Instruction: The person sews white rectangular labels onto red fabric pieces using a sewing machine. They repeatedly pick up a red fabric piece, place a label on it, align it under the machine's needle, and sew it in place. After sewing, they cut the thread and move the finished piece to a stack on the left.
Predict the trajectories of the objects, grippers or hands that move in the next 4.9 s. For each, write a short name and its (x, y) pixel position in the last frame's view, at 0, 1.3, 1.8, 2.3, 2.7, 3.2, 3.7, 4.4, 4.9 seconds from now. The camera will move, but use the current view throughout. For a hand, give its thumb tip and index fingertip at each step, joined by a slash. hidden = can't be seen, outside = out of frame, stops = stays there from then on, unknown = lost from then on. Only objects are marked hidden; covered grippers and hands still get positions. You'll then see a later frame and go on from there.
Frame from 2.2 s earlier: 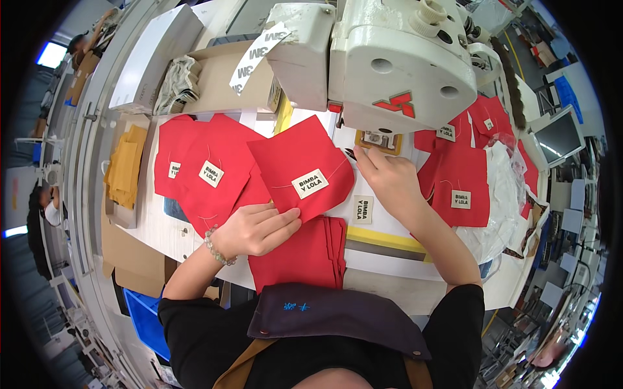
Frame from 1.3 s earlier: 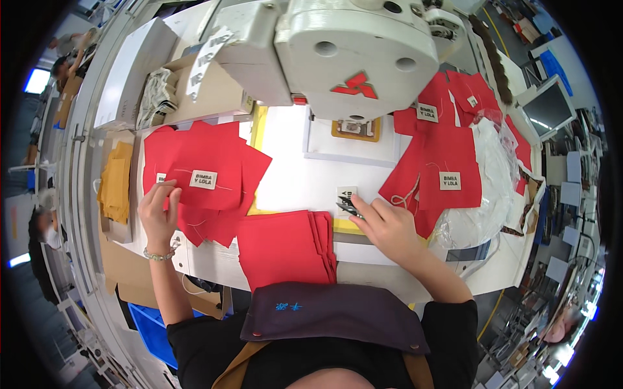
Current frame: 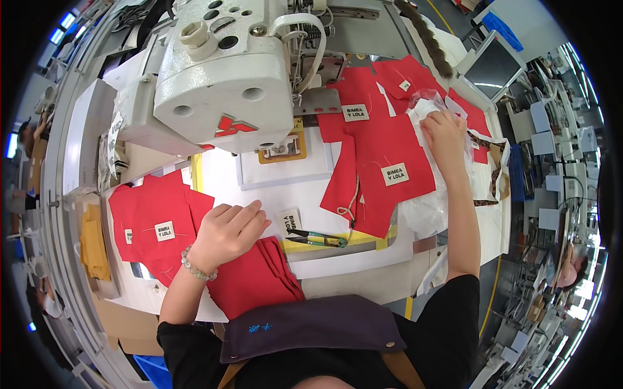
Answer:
thin white backing sheet: (424, 113) (290, 208) (291, 196) (287, 174) (282, 153) (279, 152) stops
thin white backing sheet: hidden (300, 210) (308, 226) stops
left hand: (262, 220)/(259, 216) (287, 200)/(285, 199) (291, 200)/(289, 193) (283, 194)/(289, 176) (284, 196)/(285, 171) (305, 191)/(300, 153) (254, 242)/(257, 234) (241, 263)/(244, 258) (238, 280)/(243, 270)
right hand: (425, 128)/(423, 121) (319, 211)/(322, 214) (310, 200)/(308, 190) (311, 192)/(304, 175) (311, 183)/(304, 160) (311, 183)/(306, 160) (332, 202)/(322, 179) (310, 254)/(298, 242) (303, 296)/(285, 286)

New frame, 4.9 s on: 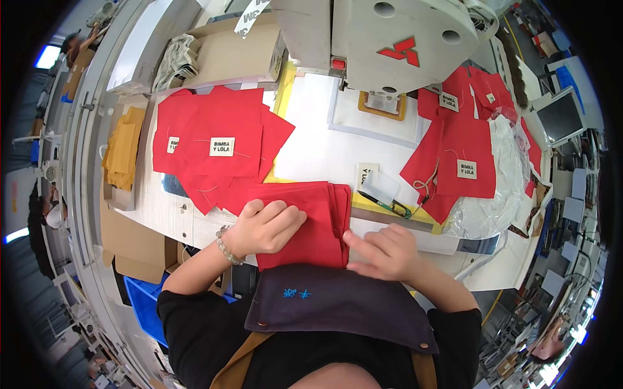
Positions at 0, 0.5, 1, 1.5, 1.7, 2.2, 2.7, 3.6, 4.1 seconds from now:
plain red fabric piece: (291, 222) (408, 156) (436, 146) (424, 132) (408, 120) (386, 116) (377, 115) (379, 105) (378, 112)
left hand: (288, 220)/(299, 211) (391, 221)/(420, 184) (398, 178)/(411, 161) (380, 156)/(394, 150) (361, 149)/(375, 142) (340, 130)/(352, 120) (333, 134)/(342, 124) (341, 106)/(342, 101) (373, 182)/(388, 167)
right hand: (352, 257)/(344, 240) (430, 184)/(442, 149) (449, 172)/(460, 140) (448, 159)/(454, 119) (430, 145)/(442, 103) (415, 145)/(407, 134) (427, 128)/(430, 114) (412, 118)/(410, 110) (417, 119)/(416, 109)

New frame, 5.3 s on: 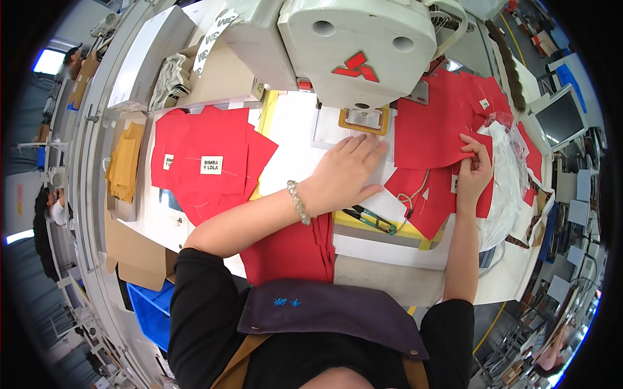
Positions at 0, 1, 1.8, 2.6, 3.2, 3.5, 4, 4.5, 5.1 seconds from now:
plain red fabric piece: (433, 128) (429, 131) (427, 133) (380, 131) (364, 121) (390, 122) (429, 115) (428, 115) (433, 121)
left hand: (380, 186)/(381, 144) (369, 161)/(380, 131) (403, 172)/(423, 156) (336, 158)/(350, 150) (317, 138)/(325, 131) (330, 146)/(330, 137) (371, 185)/(382, 145) (386, 182)/(397, 143) (343, 172)/(342, 135)
right hand: (466, 155)/(464, 147) (453, 157)/(456, 140) (449, 174)/(447, 151) (409, 161)/(399, 135) (404, 140)/(396, 123) (429, 138)/(426, 125) (460, 143)/(456, 131) (459, 143)/(455, 130) (451, 157)/(442, 136)

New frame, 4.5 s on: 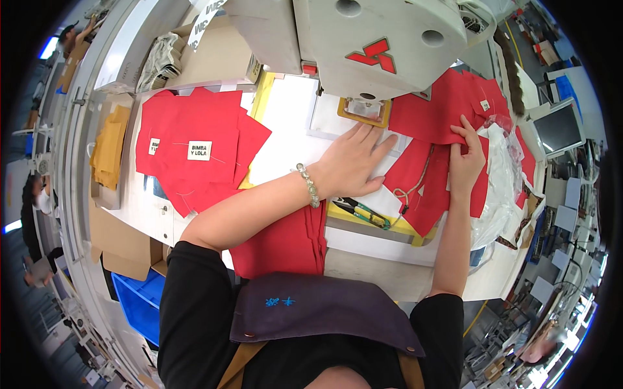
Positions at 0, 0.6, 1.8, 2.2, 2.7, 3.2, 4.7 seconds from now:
left hand: (381, 176)/(395, 137) (338, 163)/(339, 125) (335, 158)/(337, 118) (330, 146)/(331, 119) (356, 156)/(365, 131) (366, 155)/(373, 121) (419, 144)/(416, 142)
right hand: (457, 142)/(454, 128) (449, 156)/(442, 134) (375, 158)/(378, 130) (378, 153)/(381, 126) (379, 147)/(387, 126) (403, 149)/(414, 129) (452, 151)/(453, 139)

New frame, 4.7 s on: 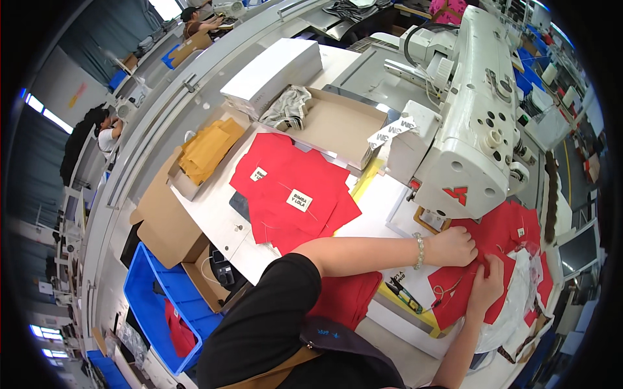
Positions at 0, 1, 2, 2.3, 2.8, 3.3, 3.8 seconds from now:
plain red fabric piece: (479, 238) (472, 250) (429, 225) stops
left hand: (461, 255)/(459, 253) (421, 259)/(429, 255) (386, 229)/(396, 223) (388, 231)/(390, 219) stops
right hand: (485, 266)/(488, 256) (470, 292)/(473, 276) (443, 255)/(442, 240) (440, 255)/(440, 241) (441, 257)/(441, 243) (446, 262)/(443, 244) (446, 267)/(445, 255)

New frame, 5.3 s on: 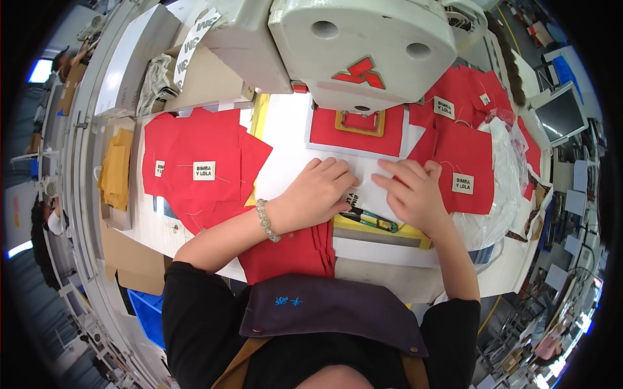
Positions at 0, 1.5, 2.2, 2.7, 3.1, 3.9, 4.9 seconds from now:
white BIMBA Y LOLA label: (351, 197) (361, 120) (364, 120) (364, 122) (357, 120) (356, 121) (354, 126)
left hand: (344, 204)/(352, 190) (357, 170)/(355, 126) (360, 167)/(355, 126) (355, 171)/(359, 130) (345, 155)/(333, 110) (346, 155)/(333, 110) (344, 158)/(331, 115)
right hand: (391, 191)/(383, 181) (372, 108)/(371, 96) (381, 141)/(380, 130) (378, 140)/(373, 126) (369, 144)/(355, 126) (378, 146)/(359, 125) (375, 146)/(358, 129)

